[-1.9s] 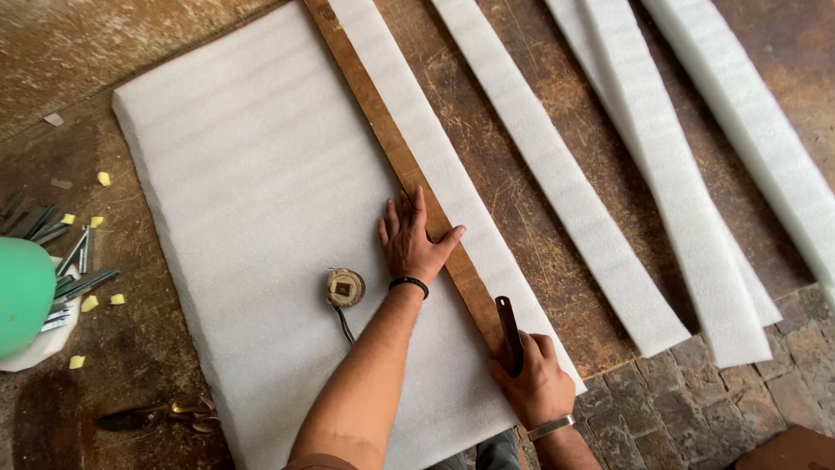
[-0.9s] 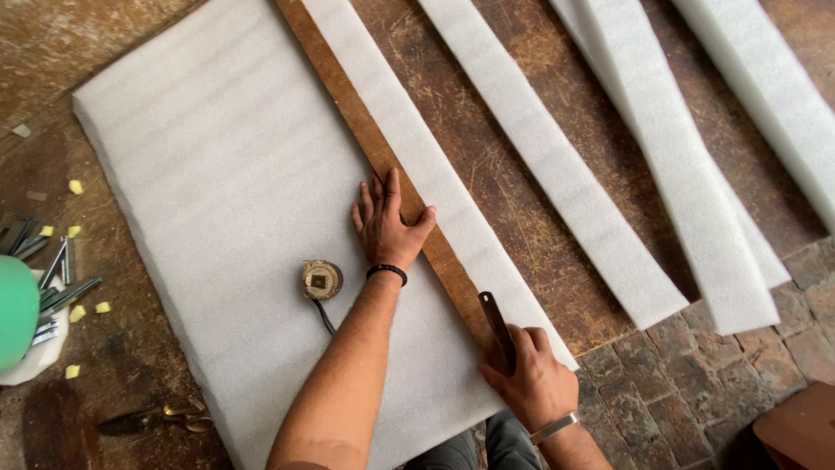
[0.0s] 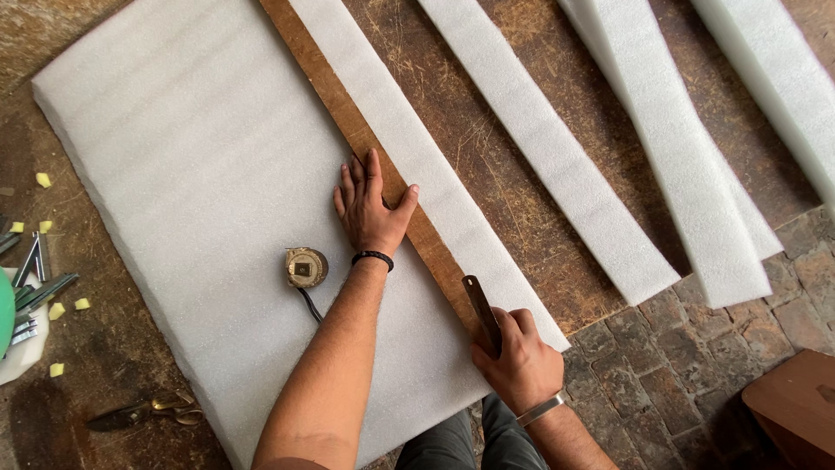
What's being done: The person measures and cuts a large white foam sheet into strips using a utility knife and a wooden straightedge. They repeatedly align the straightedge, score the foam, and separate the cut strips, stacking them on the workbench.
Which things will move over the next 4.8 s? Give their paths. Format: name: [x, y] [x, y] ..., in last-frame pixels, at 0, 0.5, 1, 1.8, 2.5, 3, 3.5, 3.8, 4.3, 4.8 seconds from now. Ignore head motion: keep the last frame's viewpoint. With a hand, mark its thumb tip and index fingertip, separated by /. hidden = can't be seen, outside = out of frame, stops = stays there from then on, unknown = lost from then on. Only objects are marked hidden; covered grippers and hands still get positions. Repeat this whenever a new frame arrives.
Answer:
long wooden straightedge: [384, 172] [382, 171] [380, 159] [379, 158] [378, 155] [378, 157] [376, 157] [378, 159] [365, 138] [337, 114]
long dark cutting blade: [485, 320] [481, 322] [484, 320] [485, 318] [485, 315] [485, 318] [484, 317] [485, 318] [461, 246] [409, 182]
left hand: [418, 189]/[371, 149] [419, 189]/[371, 148] [421, 184]/[372, 142] [422, 182]/[372, 142] [421, 181]/[372, 141] [420, 181]/[373, 142] [418, 180]/[372, 142] [417, 180]/[371, 141] [391, 176]/[373, 137] [381, 188]/[335, 107]
right hand: [476, 350]/[495, 306] [474, 351]/[491, 305] [478, 349]/[496, 302] [476, 350]/[494, 300] [476, 348]/[493, 300] [473, 348]/[492, 303] [473, 348]/[492, 302] [473, 348]/[494, 304] [447, 268]/[452, 254] [433, 212]/[421, 221]

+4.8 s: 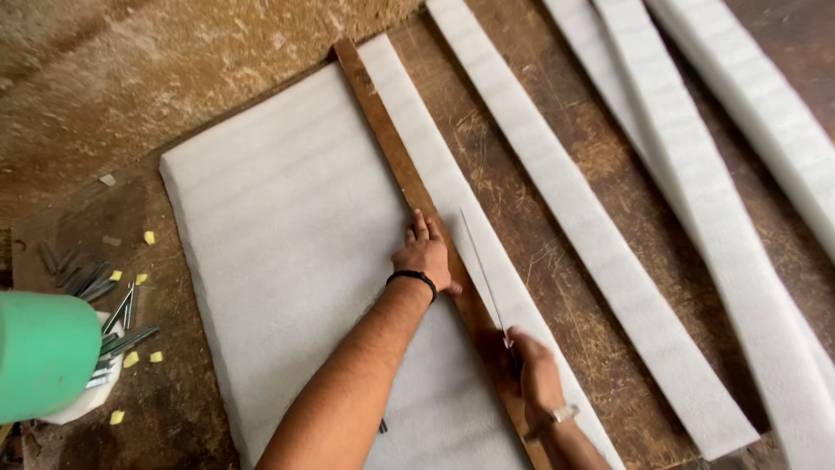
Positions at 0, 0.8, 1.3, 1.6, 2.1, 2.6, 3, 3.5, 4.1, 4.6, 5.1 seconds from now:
long wooden straightedge: [428, 219] [423, 204] [422, 201] [420, 198] [420, 192] [423, 195] [414, 194] [432, 225] [448, 241] [459, 250] [474, 248]
long dark cutting blade: [489, 290] [380, 90] [370, 81] [360, 75] [364, 88] [370, 97] [437, 231] [472, 291] [561, 439] [595, 464] outside
left hand: [460, 291]/[426, 213] [450, 294]/[418, 212] [443, 289]/[416, 217] [446, 289]/[413, 213] [443, 287]/[410, 228] [444, 290]/[417, 221] [441, 275]/[409, 198] [487, 369]/[462, 289] [500, 370]/[476, 287] [536, 389]/[515, 372] outside/[560, 414]
right hand: [513, 324]/[496, 328] [411, 131]/[415, 104] [390, 113]/[391, 90] [384, 122]/[378, 94] [394, 132]/[383, 106] [397, 135]/[384, 112] [467, 289]/[455, 253] [487, 339]/[485, 299] outside/[584, 468] outside outside

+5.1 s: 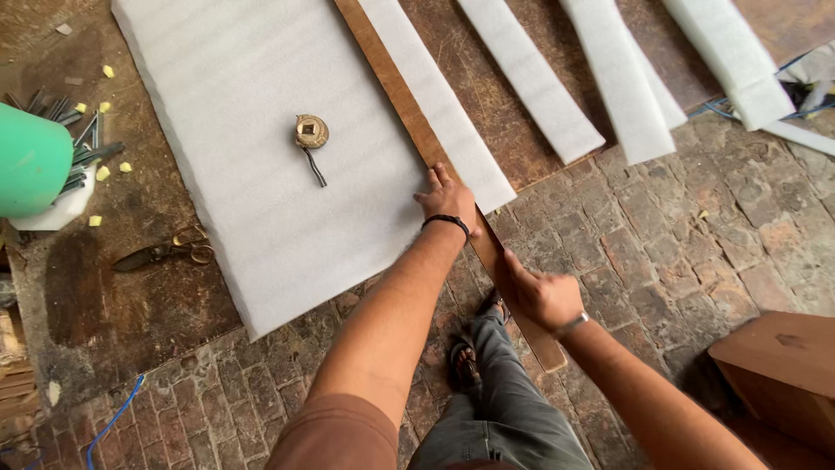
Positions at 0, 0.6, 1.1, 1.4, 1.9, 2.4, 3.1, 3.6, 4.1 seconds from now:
long wooden straightedge: [399, 98] [387, 93] [384, 108] [386, 104] [404, 104] [411, 98] stops
long dark cutting blade: [492, 235] [515, 280] [508, 237] [495, 230] [447, 106] [439, 135] [405, 78] [490, 27] [501, 41]
white foam strip: [421, 76] [421, 76] [421, 76] [421, 76] [421, 76] [421, 76] [414, 45] outside [485, 14]
left hand: [478, 235]/[452, 185] [452, 227]/[449, 202] [450, 228]/[443, 203] [444, 219]/[443, 201] [471, 250]/[444, 188] [419, 158]/[419, 125] [419, 177]/[391, 110] [418, 176]/[393, 111] [425, 174]/[399, 110]
right hand: [506, 282]/[508, 248] [542, 331]/[537, 298] [544, 272]/[531, 248] [532, 277]/[520, 250] [485, 141]/[474, 124] [470, 179]/[475, 153] [444, 120]/[450, 117] [525, 73]/[526, 75] [534, 76]/[543, 78]

